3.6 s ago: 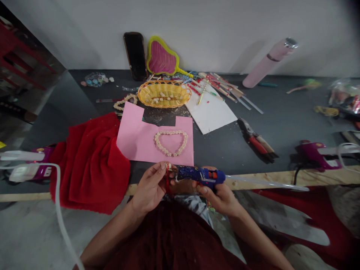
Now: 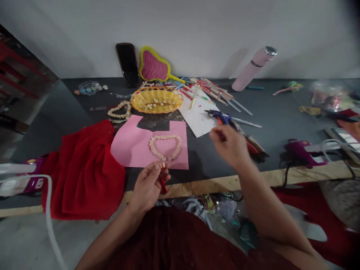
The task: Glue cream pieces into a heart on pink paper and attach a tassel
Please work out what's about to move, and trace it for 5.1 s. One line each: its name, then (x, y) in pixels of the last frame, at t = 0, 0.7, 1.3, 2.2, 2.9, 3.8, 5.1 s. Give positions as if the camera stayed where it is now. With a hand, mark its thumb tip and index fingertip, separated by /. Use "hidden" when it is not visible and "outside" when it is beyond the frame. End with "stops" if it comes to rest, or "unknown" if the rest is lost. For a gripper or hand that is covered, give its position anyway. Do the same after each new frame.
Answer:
red tassel with cream top: (163, 175) (161, 168) (162, 168) (165, 175) (167, 176) (167, 176) (170, 180)
left hand: (160, 165)/(163, 165) (159, 165)/(162, 163) (160, 167)/(163, 163) (165, 169)/(167, 173) (168, 171)/(170, 174) (167, 170)/(167, 178) (172, 177)/(175, 179)
right hand: (208, 136)/(207, 135) (163, 172)/(162, 172) (164, 172)/(162, 174) (170, 169)/(165, 169) (172, 169)/(167, 172) (169, 172)/(167, 172) (169, 177)/(171, 178)

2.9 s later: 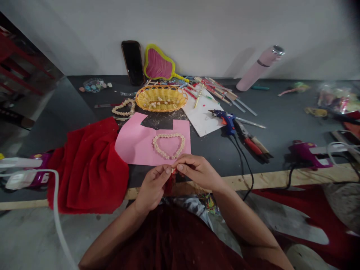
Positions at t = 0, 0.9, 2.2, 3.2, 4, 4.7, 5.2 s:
left hand: (173, 169)/(174, 172) (171, 168)/(171, 175) (176, 175)/(179, 177) (174, 170)/(171, 178) (176, 175)/(177, 172) (173, 178)/(168, 160) (170, 175)/(167, 164)
right hand: (177, 167)/(171, 170) (174, 169)/(172, 170) (173, 174)/(175, 175) (177, 175)/(169, 168) (180, 174)/(173, 171) (177, 178)/(170, 174) (177, 174)/(174, 168)

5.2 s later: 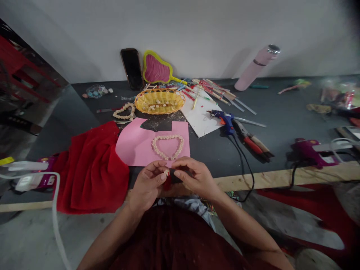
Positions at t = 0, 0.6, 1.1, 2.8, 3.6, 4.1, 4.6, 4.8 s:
red tassel with cream top: (167, 176) (166, 173) (153, 175) (129, 151) (133, 163) (134, 164) (153, 166) (163, 163)
short wooden stick: hidden hidden hidden hidden hidden hidden (145, 103) (174, 147)
left hand: (167, 175)/(164, 164) (164, 175)/(163, 169) (151, 173)/(151, 168) (126, 145)/(131, 145) (131, 156)/(135, 155) (133, 157)/(138, 157) (152, 158)/(154, 156) (163, 156)/(163, 155)
right hand: (174, 174)/(171, 168) (192, 156)/(187, 153) (208, 97)/(204, 97) (116, 121)/(116, 123) (116, 121)/(115, 125) (112, 112)/(112, 116) (148, 98)/(150, 103) (180, 145)/(179, 147)

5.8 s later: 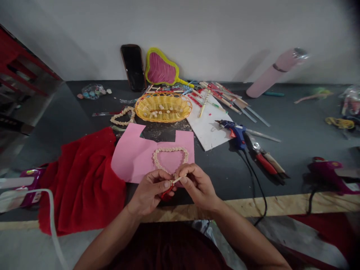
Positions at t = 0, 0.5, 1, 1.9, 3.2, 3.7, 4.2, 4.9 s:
right hand: (183, 178)/(180, 178) (181, 176)/(179, 177) (184, 171)/(183, 173) (179, 186)/(175, 186) (181, 181)/(179, 180) (181, 180)/(179, 181) (178, 180)/(177, 182) (187, 183)/(187, 187)

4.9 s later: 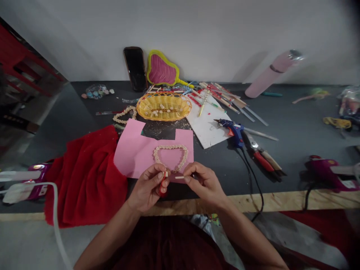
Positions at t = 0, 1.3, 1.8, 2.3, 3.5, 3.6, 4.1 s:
blue hot glue gun: (233, 128) (233, 128) (233, 128) (235, 127) (210, 181) stops
red tassel with cream top: (164, 182) (181, 192) (182, 189) (176, 184) (171, 177) stops
short wooden stick: (180, 177) (214, 160) stops
left hand: (165, 175)/(164, 172) (183, 193)/(181, 187) (181, 191)/(179, 186) (177, 185)/(174, 177) (172, 180)/(169, 175) (172, 180)/(169, 176) (172, 181)/(169, 179)
right hand: (186, 177)/(186, 180) (190, 197)/(184, 191) (242, 145)/(242, 140) (236, 134)/(238, 141) (216, 196)/(207, 191) (214, 196)/(207, 193) (212, 196)/(207, 192)

